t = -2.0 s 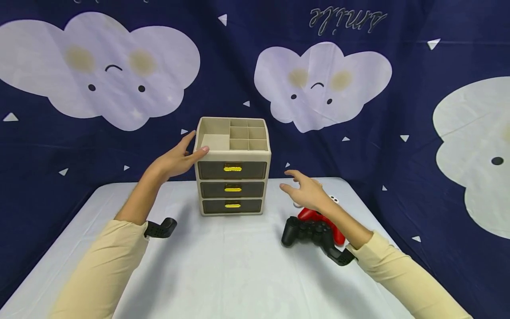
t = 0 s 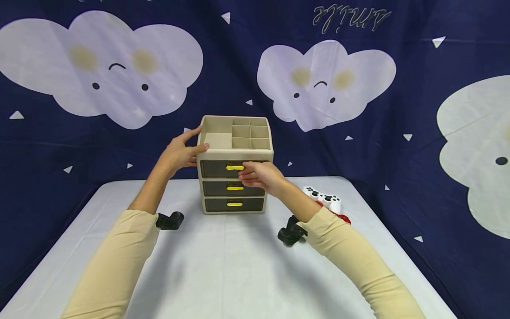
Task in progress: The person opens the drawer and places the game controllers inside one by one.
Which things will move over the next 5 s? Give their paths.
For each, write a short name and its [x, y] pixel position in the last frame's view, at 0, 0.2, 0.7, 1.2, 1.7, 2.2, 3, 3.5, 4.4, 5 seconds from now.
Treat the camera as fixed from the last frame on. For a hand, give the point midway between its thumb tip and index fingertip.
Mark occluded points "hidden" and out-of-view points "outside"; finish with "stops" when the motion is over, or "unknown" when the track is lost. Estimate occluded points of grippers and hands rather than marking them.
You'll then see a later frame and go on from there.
translucent gray drawer with yellow handle: [234, 168] [234, 168] [234, 169] [234, 171] [234, 178] [234, 184] [234, 192] [234, 199] [235, 201] [239, 199]
right hand: [241, 169] [239, 168] [238, 168] [238, 171] [238, 177] [239, 183] [239, 195] [240, 202] [241, 207] [263, 197]

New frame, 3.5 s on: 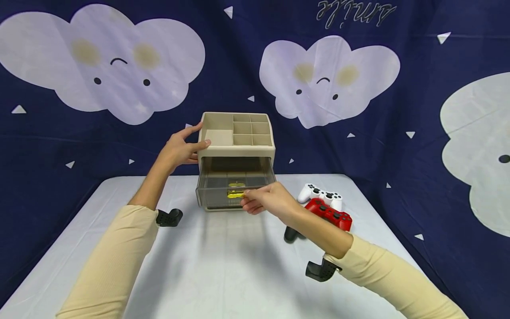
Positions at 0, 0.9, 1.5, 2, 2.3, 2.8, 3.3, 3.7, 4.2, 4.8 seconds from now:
black game controller: [294, 233] [294, 233] [294, 233] [294, 233] [294, 233] [294, 233] [294, 233] [294, 233] [294, 233] [307, 229]
right hand: [242, 198] [243, 204] [265, 194] [289, 195] [299, 196] [312, 205] [323, 217] [324, 224] [320, 227] [319, 226]

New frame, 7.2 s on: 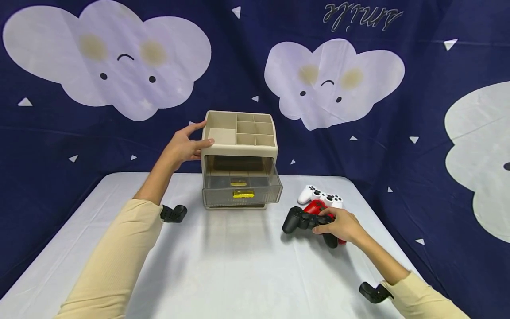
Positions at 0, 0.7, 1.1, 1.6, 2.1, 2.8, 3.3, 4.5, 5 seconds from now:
black game controller: [310, 222] [318, 193] [318, 184] [318, 174] [312, 159] [272, 154] [250, 159] [242, 172] [241, 175]
right hand: [317, 224] [326, 195] [326, 187] [326, 177] [319, 163] [279, 157] [257, 160] [249, 173] [247, 173]

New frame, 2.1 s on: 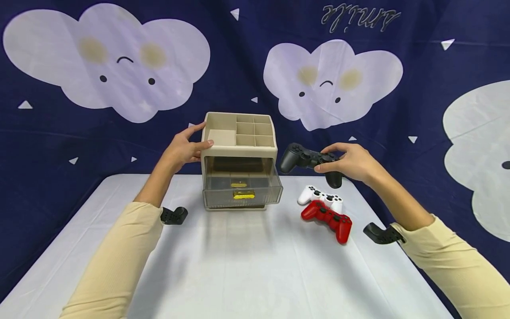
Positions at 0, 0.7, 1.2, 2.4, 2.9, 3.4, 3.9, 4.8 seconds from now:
black game controller: [312, 159] [271, 155] [249, 160] [242, 173] [241, 175] stops
right hand: [319, 163] [279, 157] [257, 160] [249, 173] [247, 174] [246, 174] [247, 177] [250, 171]

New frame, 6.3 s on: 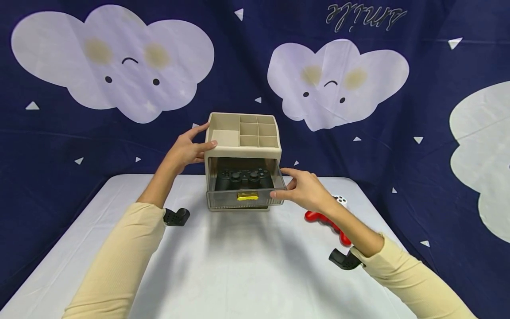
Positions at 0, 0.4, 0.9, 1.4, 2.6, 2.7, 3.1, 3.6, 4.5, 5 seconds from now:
translucent gray drawer with yellow handle: [247, 198] [247, 198] [245, 195] [246, 194] [243, 188] [244, 188] [244, 182] [243, 177] [244, 170] [244, 171]
right hand: [276, 182] [276, 181] [275, 180] [276, 180] [273, 175] [273, 175] [273, 168] stops

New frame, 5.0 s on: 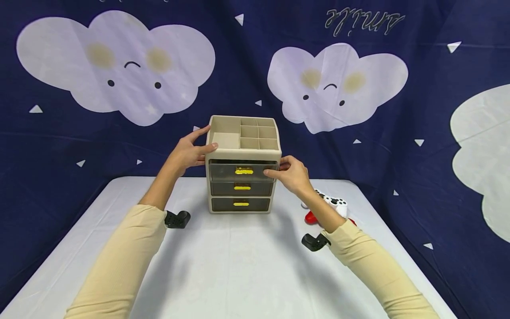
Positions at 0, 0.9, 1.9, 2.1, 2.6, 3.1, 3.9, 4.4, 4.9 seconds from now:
right hand: [272, 168] [271, 167] [271, 167] [272, 167] [274, 170] [263, 185] [248, 189] stops

